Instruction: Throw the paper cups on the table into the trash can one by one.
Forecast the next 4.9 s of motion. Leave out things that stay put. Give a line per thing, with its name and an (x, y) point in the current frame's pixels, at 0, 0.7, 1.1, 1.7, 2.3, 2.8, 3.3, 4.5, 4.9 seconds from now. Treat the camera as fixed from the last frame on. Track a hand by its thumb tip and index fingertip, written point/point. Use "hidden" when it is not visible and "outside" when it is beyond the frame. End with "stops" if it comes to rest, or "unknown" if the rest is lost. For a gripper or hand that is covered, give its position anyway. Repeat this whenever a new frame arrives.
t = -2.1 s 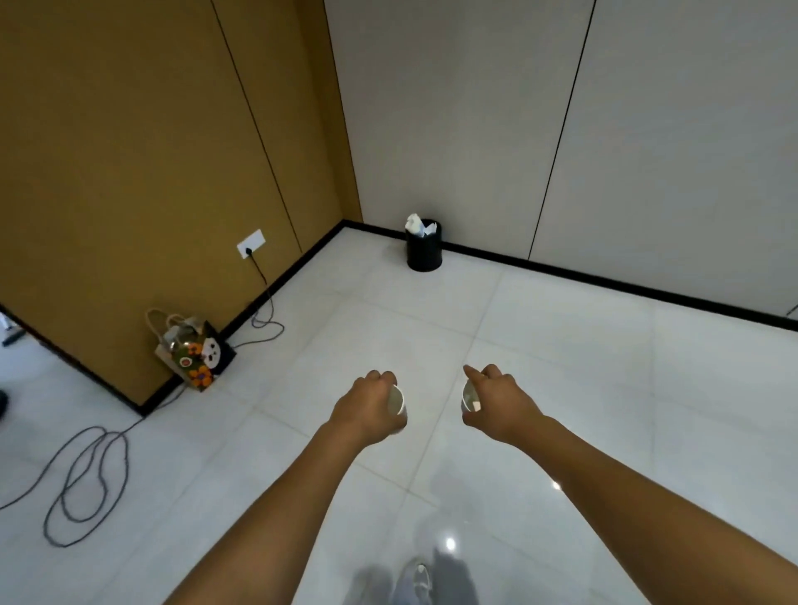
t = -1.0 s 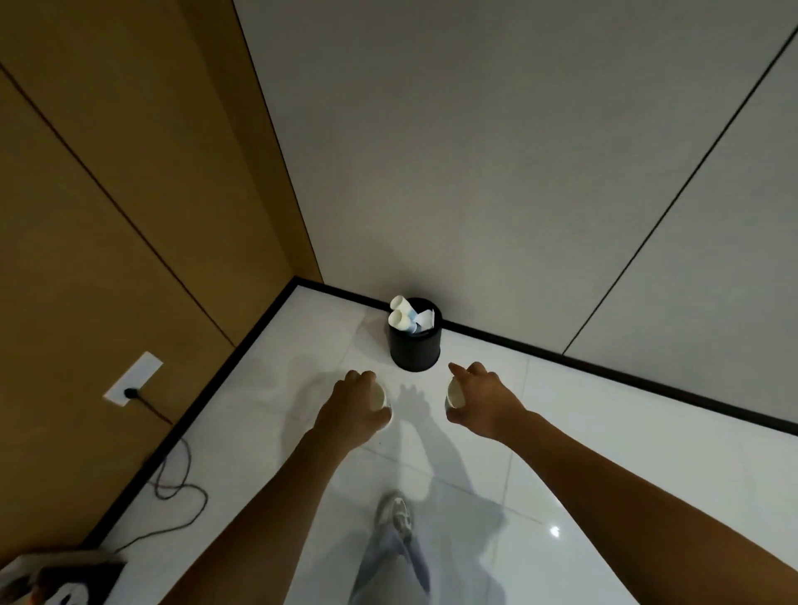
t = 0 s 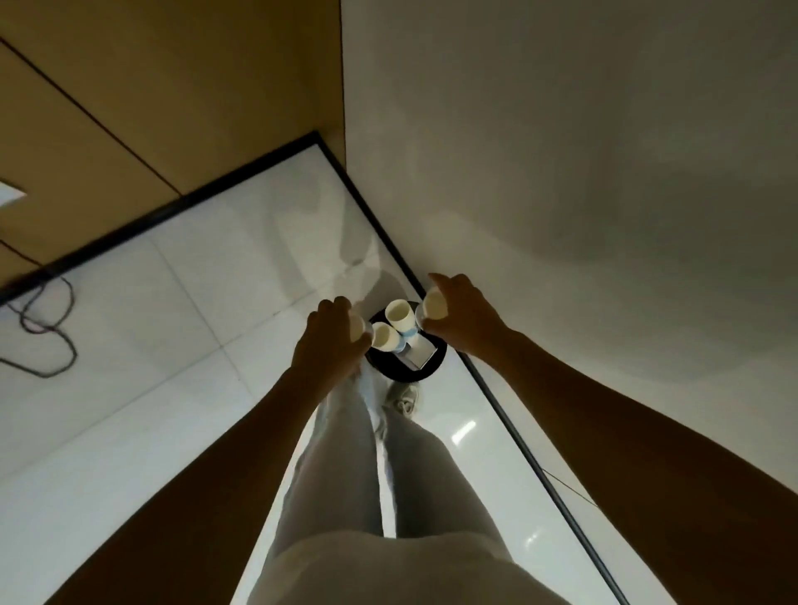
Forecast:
white paper cup: (358, 328) (375, 325) (386, 334) (383, 341) stops
white paper cup: (433, 307) (389, 296) (396, 316) (390, 331) (384, 346) stops
left hand: (374, 331)/(348, 306) (381, 321)/(361, 307) (392, 340)/(376, 320) (339, 328)/(321, 311) outside outside unknown
right hand: (419, 320)/(432, 270) (383, 305)/(383, 275) (397, 326)/(384, 300) (362, 306)/(341, 282) outside outside unknown

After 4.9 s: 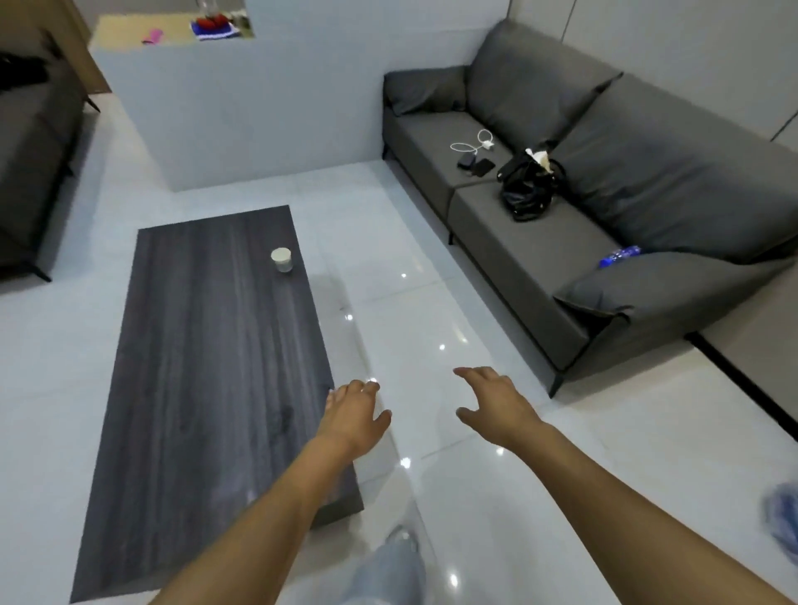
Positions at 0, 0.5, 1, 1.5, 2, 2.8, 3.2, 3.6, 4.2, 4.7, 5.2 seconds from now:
white paper cup: (282, 259) (282, 259) (282, 259) (282, 259) (282, 259) (219, 255) (270, 340) (356, 493) outside hidden hidden
left hand: (388, 408)/(374, 380) (350, 279)/(335, 272) (293, 229)/(277, 235) (256, 236)/(243, 246) (264, 271)/(255, 281) (242, 270)/(236, 286) (317, 338)/(311, 365) (420, 484)/(419, 529) outside unknown
right hand: (459, 404)/(457, 362) (406, 262)/(397, 242) (326, 198)/(311, 187) (282, 216)/(272, 210) (281, 259)/(263, 252) (227, 250)/(201, 259) (281, 334)/(251, 360) (368, 482)/(345, 543) outside unknown

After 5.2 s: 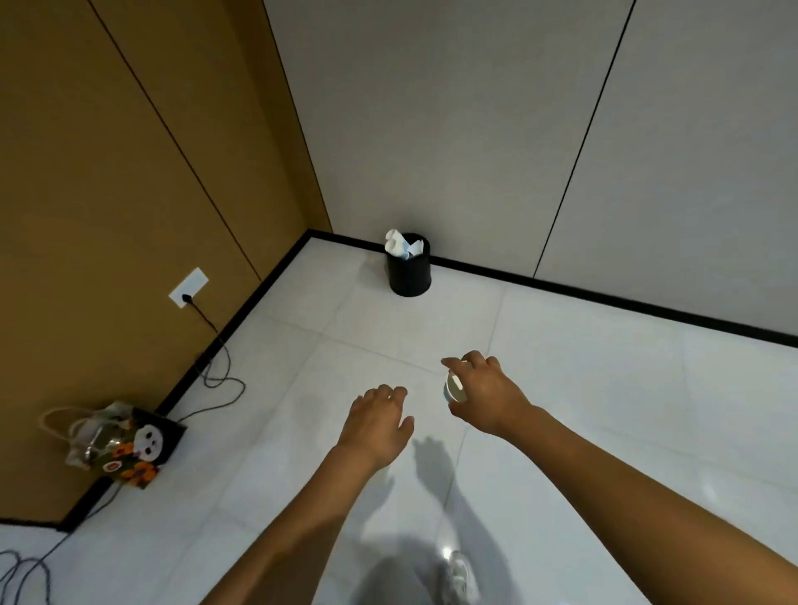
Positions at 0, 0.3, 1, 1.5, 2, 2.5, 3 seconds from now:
white paper cup: (455, 388) (436, 290) (415, 168) (395, 150) (388, 187) (384, 241) (390, 249)
left hand: (411, 411)/(403, 387) (401, 299)/(394, 288) (387, 170)/(380, 169) (371, 157)/(364, 159) (365, 193)/(358, 197) (370, 237)/(365, 242) (373, 245)/(368, 250)
right hand: (452, 400)/(445, 355) (435, 301)/(427, 273) (414, 174)/(408, 160) (394, 154)/(390, 144) (387, 190)/(382, 183) (384, 243)/(376, 240) (393, 251)/(382, 249)

